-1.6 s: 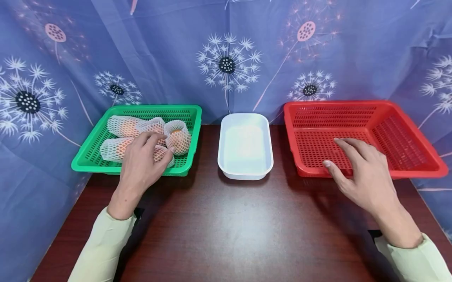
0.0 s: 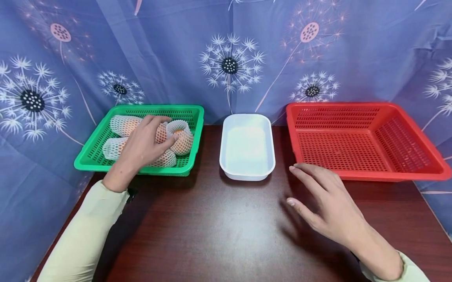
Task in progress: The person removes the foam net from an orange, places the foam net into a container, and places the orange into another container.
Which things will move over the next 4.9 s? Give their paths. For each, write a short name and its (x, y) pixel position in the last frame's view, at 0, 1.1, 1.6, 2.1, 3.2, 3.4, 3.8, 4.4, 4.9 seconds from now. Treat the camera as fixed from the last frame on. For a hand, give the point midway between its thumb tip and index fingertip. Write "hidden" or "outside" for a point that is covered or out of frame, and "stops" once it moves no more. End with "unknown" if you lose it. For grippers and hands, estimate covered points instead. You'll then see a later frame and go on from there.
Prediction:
left hand: (176, 128) (185, 124) (190, 127) (191, 131) (189, 137) (188, 137) (188, 136) (183, 132) (184, 132)
right hand: (292, 183) (278, 202) stops

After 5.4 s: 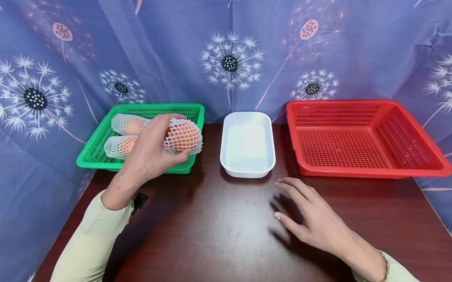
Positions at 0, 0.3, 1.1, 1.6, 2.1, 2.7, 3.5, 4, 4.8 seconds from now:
orange: (184, 138) (191, 147) (224, 173) (240, 187) (251, 196) (252, 197) (255, 197) (258, 199) (261, 201)
white foam net: (184, 137) (191, 147) (220, 173) (236, 187) (246, 196) (248, 197) (251, 198) (252, 200) (253, 201)
left hand: (189, 134) (197, 143) (226, 173) (240, 187) (250, 196) (250, 198) (252, 198) (254, 200) (250, 194)
right hand: (277, 200) (277, 200) (275, 199) (272, 197) (280, 200) (275, 201) (274, 204) (268, 207) (271, 209)

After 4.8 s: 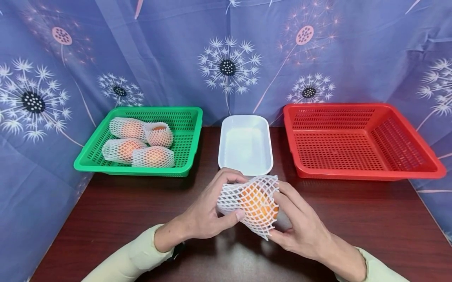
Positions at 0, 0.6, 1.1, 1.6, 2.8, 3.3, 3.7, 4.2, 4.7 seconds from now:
orange: (258, 204) (260, 204) (263, 202) (266, 201) (275, 192) (279, 188) (282, 185) (286, 181) (291, 175)
white foam net: (251, 204) (253, 204) (254, 202) (253, 199) (246, 189) (241, 184) (239, 177) (242, 169) (243, 165)
left hand: (248, 196) (243, 196) (241, 195) (238, 191) (231, 180) (228, 174) (225, 171) (226, 169) (227, 166)
right hand: (269, 211) (271, 210) (273, 208) (273, 204) (279, 193) (281, 189) (282, 188) (289, 184) (291, 175)

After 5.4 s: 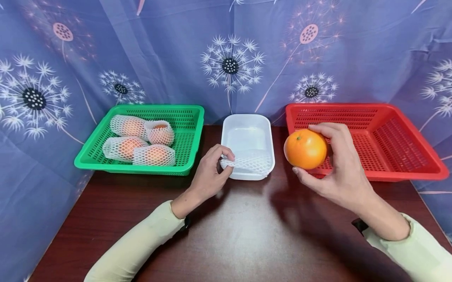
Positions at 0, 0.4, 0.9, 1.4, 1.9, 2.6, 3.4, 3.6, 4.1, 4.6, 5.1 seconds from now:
orange: (306, 150) (314, 131) (320, 115) (315, 112) (307, 118) (304, 126) (304, 129) (304, 129) (306, 129) (307, 130) (310, 131)
left hand: (233, 163) (235, 165) (236, 168) (246, 170) (245, 169) (243, 166) (244, 167) (243, 167) (243, 167) stops
right hand: (307, 149) (314, 131) (321, 114) (313, 111) (308, 118) (303, 126) (304, 128) (304, 128) (306, 129) (307, 129) (310, 119)

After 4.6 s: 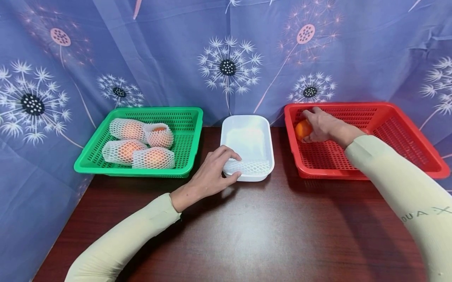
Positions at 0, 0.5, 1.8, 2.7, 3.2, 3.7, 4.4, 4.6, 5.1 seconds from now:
white foam net: (247, 168) (245, 164) (244, 162) (244, 162) (244, 161) (246, 154) stops
left hand: (242, 167) (240, 165) (237, 164) (231, 168) (228, 170) (222, 170) (208, 163) (203, 161) (186, 152)
right hand: (306, 129) (309, 119) (311, 127) (301, 152) (296, 163) (288, 174) (284, 187) (283, 191) (281, 198)

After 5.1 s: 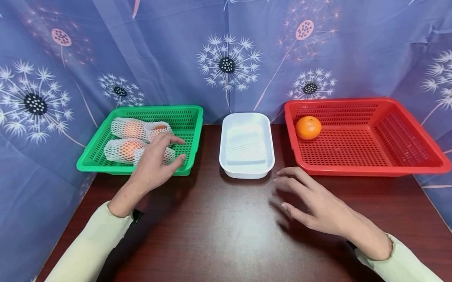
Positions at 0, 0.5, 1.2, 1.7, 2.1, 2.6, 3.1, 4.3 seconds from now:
orange in white foam net: (155, 156) (155, 156) (155, 156) (155, 156) (159, 156) (160, 156) (160, 155) (158, 147)
left hand: (186, 150) (178, 145) (170, 142) (169, 148) (169, 152) (169, 153) (168, 152) (165, 139)

